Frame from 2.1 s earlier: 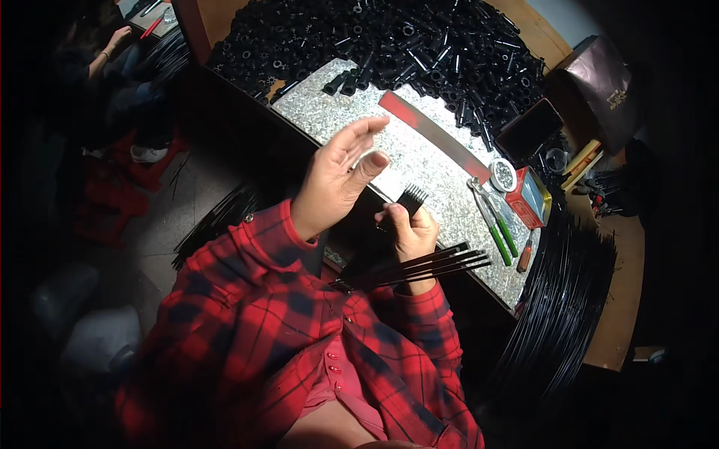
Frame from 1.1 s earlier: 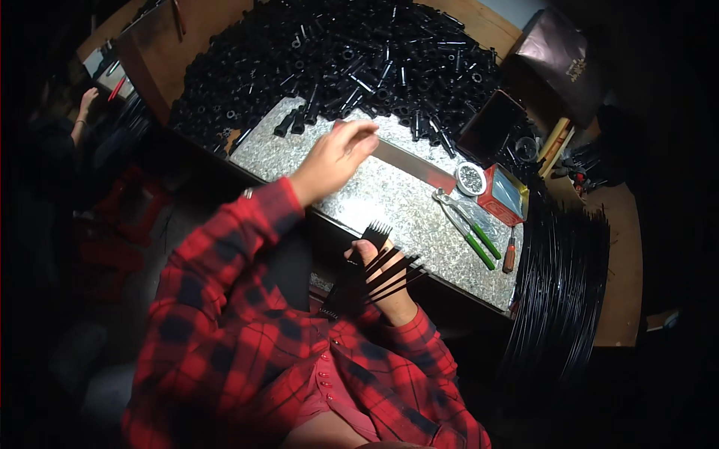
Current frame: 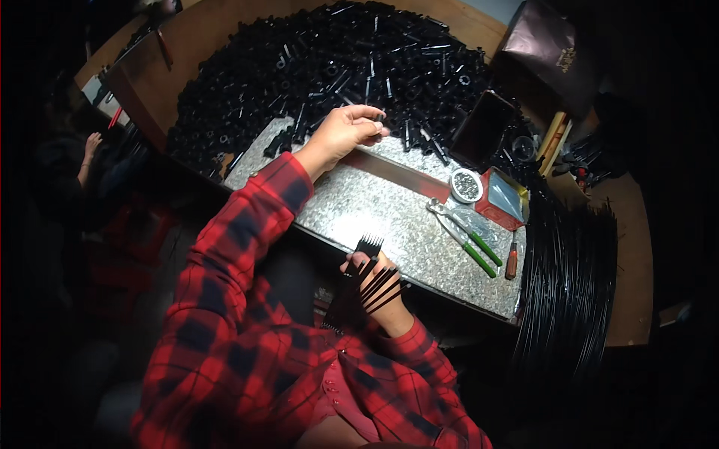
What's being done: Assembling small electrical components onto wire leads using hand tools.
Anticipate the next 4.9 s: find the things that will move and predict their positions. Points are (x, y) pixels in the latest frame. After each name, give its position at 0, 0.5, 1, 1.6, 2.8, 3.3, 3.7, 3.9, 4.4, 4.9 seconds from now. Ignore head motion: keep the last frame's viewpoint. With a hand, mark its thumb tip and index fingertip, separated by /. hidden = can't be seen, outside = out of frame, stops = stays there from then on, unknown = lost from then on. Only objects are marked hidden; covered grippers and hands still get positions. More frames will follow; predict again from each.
bundle of thin black metal ribs: (353, 286) (356, 288) (350, 289) (348, 287) (347, 287) (340, 286) (337, 287) (336, 289) stops
small black plastic notched cap: (380, 118) (346, 201) (354, 217) (356, 219) (349, 226) (346, 231) (342, 232) (340, 236) (346, 229) (345, 226)
left hand: (379, 126)/(383, 118) (340, 198)/(354, 182) (346, 213)/(363, 198) (349, 215)/(368, 201) (342, 245)/(351, 226) (338, 252)/(352, 234) (334, 252)/(347, 233) (332, 255)/(349, 241) (335, 235)/(354, 234) (328, 232)/(351, 235)
right hand: (355, 256)/(352, 259) (363, 250)/(356, 257) (353, 251)/(347, 262) (350, 253)/(345, 264) (344, 264)/(345, 261) (336, 269)/(341, 266) (331, 271)/(343, 273) (332, 273)/(340, 276) (332, 267)/(343, 276) (339, 262)/(348, 275)

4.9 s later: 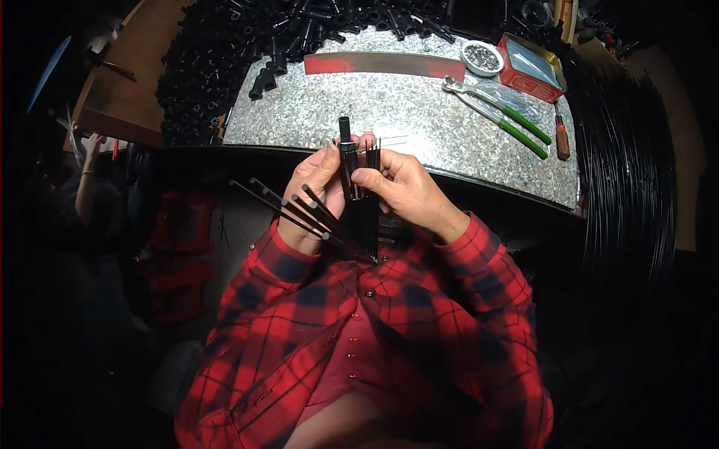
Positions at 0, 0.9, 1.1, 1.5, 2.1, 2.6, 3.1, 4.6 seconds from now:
bundle of thin black metal ribs: (357, 213) (364, 202) (374, 200) (372, 205) (375, 203) (379, 209) (380, 215) (373, 215)
small black plastic notched cap: (346, 134) (365, 139) (376, 135) (386, 134) (390, 133) (399, 134) (400, 132) hidden
black plastic flanged sleeve: hidden hidden hidden hidden (437, 21) (388, 83) (400, 86) (382, 117)
left hand: (328, 146)/(358, 142) (348, 146)/(380, 136) (358, 148)/(391, 135) (364, 146)/(403, 138) (372, 143)/(408, 135) (379, 143)/(417, 136) (382, 144)/(418, 148) (373, 151)/(403, 133)
right hand: (353, 175)/(370, 188) (369, 185)/(383, 194) (392, 189)/(400, 196) (449, 39)/(456, 40) (439, 29)/(435, 9) (387, 75)/(380, 47) (397, 83)/(392, 49) (374, 114)/(393, 85)

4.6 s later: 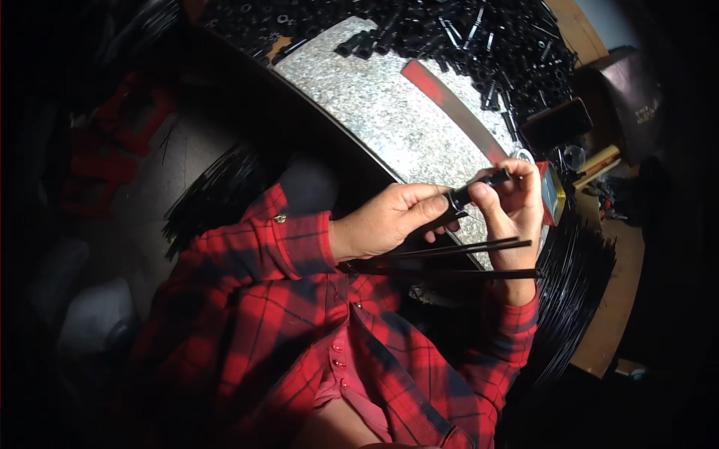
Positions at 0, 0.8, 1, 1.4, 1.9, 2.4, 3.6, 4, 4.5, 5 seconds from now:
bundle of thin black metal ribs: (407, 249) (417, 240) (418, 244) (417, 244) (403, 229) (405, 230) (394, 229) (400, 213) (373, 184) (356, 194)
black plastic flanged sleeve: (477, 189) (466, 178) (466, 180) (464, 180) (448, 163) (452, 167) (439, 174) (461, 153) (430, 124) (410, 126)
left hand: (449, 205)/(470, 202) (438, 189)/(457, 196) (436, 196)/(458, 201) (437, 205)/(457, 201) (428, 186)/(443, 189) (424, 191)/(446, 186) (418, 196)/(447, 198) (430, 172)/(454, 161) (403, 167)/(414, 139) (388, 165)/(399, 140)
right hand: (477, 184)/(501, 173) (446, 215)/(465, 194) (448, 218)/(470, 203) (447, 218)/(466, 198) (434, 202)/(454, 191) (425, 211)/(415, 222) (416, 219)/(403, 222) (418, 202)/(413, 209) (393, 173)/(401, 182) (378, 179)/(388, 185)

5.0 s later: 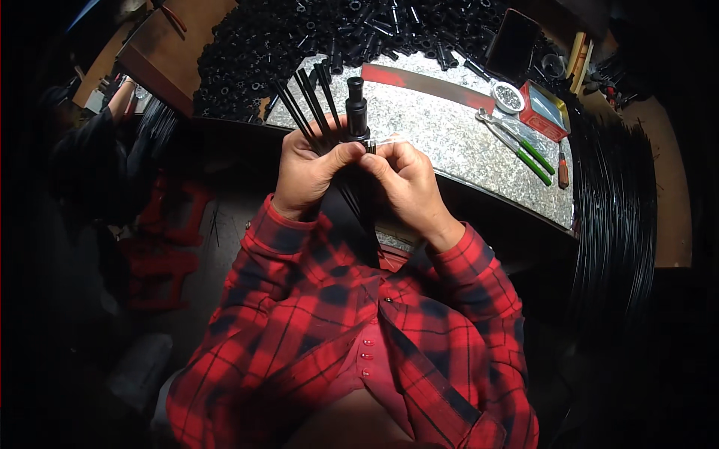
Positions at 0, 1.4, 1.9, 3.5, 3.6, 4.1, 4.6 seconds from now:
bundle of thin black metal ribs: (351, 180) (343, 180) (351, 181) (349, 188) (349, 188) (356, 184) (359, 194)
black plastic flanged sleeve: (357, 110) (324, 121) (348, 150) (344, 146) (346, 145) (356, 145) (361, 167)
green-handled pincers: (515, 145) (515, 145) (515, 145) (452, 156) (451, 156) (440, 181) (423, 240)
left hand: (359, 145)/(356, 124) (351, 153)/(341, 135) (367, 164)/(363, 153) (387, 196)/(365, 155) (390, 195)/(367, 153) (405, 190)/(376, 155) (382, 229)/(389, 184)
right hand: (363, 161)/(375, 163) (349, 165)/(359, 167) (386, 175)/(393, 169) (479, 163)/(493, 156) (477, 162)/(490, 154) (464, 190)/(474, 188) (438, 272)/(433, 254)

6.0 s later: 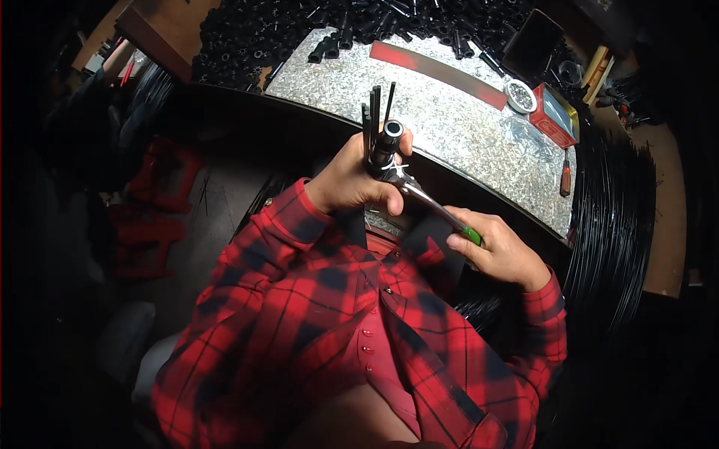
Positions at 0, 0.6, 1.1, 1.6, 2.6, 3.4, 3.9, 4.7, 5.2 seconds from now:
bundle of thin black metal ribs: (373, 171) (366, 173) (367, 171) (382, 177) (343, 161) (357, 166) (361, 162) (360, 171) (362, 194)
black plastic flanged sleeve: (386, 144) (375, 141) (377, 138) (399, 154) (350, 133) (368, 139) (376, 136) (375, 157) (379, 199)
green-handled pincers: (438, 210) (436, 204) (448, 205) (459, 208) (477, 179) (472, 176) (471, 184) (456, 206) (434, 261)
left hand: (392, 217)/(394, 177) (388, 209)/(394, 147) (387, 210)/(393, 149) (413, 235)/(397, 165) (385, 172)/(364, 143) (407, 196)/(376, 164) (410, 197)/(384, 161) (405, 209)/(379, 178) (379, 260)/(413, 207)
right hand: (448, 248)/(441, 209) (453, 228)/(457, 216) (474, 220)/(486, 207) (488, 218)/(503, 205) (469, 218)/(489, 212) (502, 179)/(522, 175) (504, 191)/(518, 196) (487, 222)/(505, 227) (446, 308)/(445, 288)

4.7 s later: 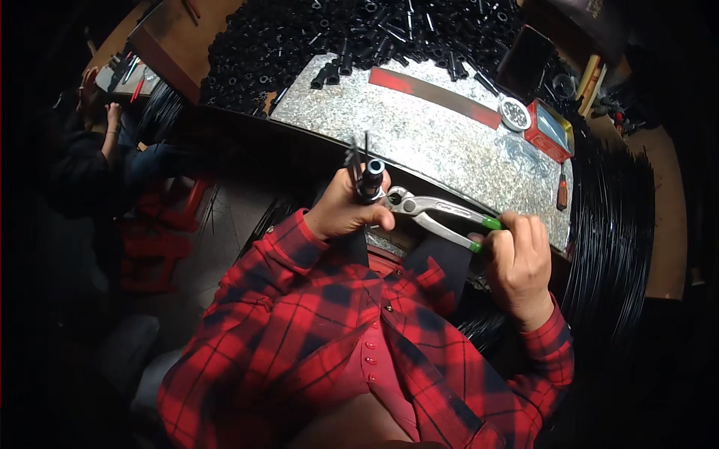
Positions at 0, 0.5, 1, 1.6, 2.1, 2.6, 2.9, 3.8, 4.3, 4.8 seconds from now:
bundle of thin black metal ribs: (359, 191) (360, 213) (376, 191) (385, 190) (385, 189) (385, 185) (381, 178) (368, 192) (380, 179) (381, 194)
black plastic flanged sleeve: (373, 177) (376, 217) (392, 189) (406, 187) (403, 181) (406, 173) (396, 169) (380, 197) (398, 171) (401, 188)
green-handled pincers: (452, 222) (431, 276) (432, 258) (450, 250) (442, 229) (447, 219) (488, 163) (501, 90) (475, 166) (456, 192)
left hand: (402, 226)/(377, 197) (376, 274)/(410, 224) (386, 244)/(409, 210) (406, 251)/(427, 213) (409, 241)/(416, 202) (419, 221)/(417, 188) (413, 216)/(413, 172) (404, 240)/(406, 185) (417, 219)/(412, 159) (415, 240)/(413, 176)
right hand: (482, 236)/(500, 240) (443, 321)/(443, 302) (448, 299)/(443, 295) (468, 277)/(462, 251) (458, 255)/(447, 225) (453, 232)/(468, 232) (503, 190)/(504, 184) (523, 111)/(525, 111) (428, 187)/(425, 187) (404, 209)/(401, 205)

